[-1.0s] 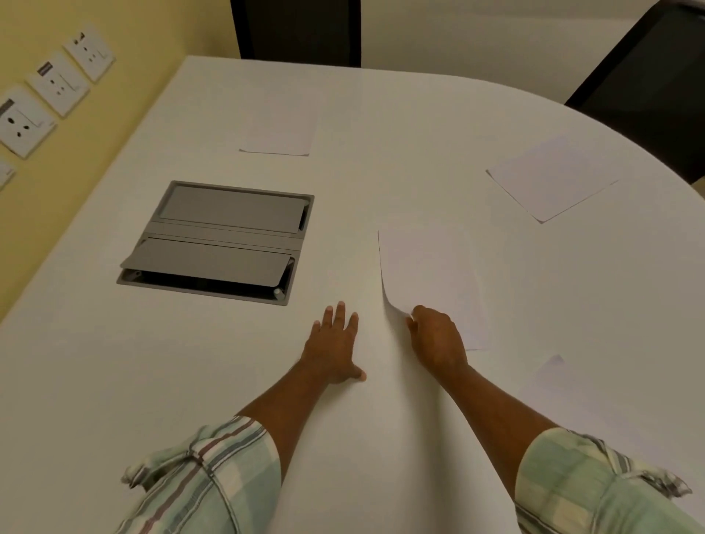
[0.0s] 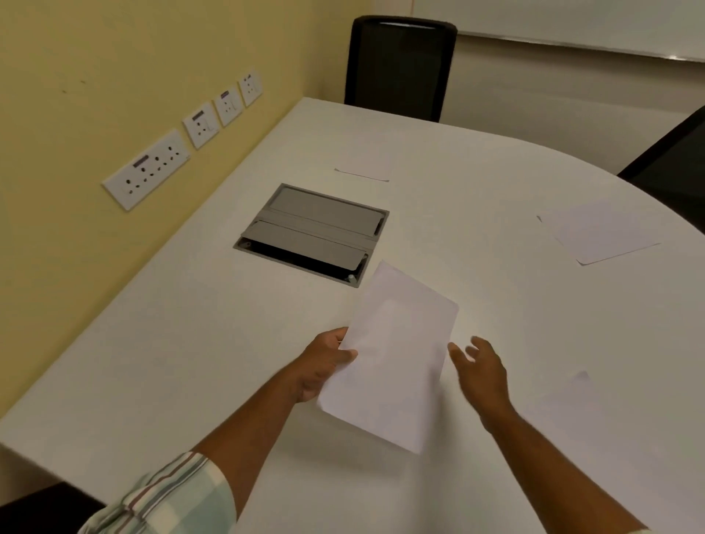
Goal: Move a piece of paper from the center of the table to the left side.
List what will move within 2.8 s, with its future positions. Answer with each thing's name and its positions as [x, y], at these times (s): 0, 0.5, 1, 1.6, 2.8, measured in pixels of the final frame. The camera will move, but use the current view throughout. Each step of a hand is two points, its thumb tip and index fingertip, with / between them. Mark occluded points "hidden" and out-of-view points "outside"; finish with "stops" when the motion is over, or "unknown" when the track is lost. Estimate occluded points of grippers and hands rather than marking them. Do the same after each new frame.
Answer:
white sheet of paper: [390, 356] [307, 378] [248, 374] [245, 385] [242, 390]
left hand: [355, 356]/[364, 337] [247, 366]/[247, 344] [222, 425]/[204, 401] [235, 456]/[211, 423] [276, 435]/[252, 396]
right hand: [451, 348]/[468, 343] [350, 394]/[348, 402] [284, 399]/[284, 398] [282, 409]/[304, 383] [304, 432]/[325, 387]

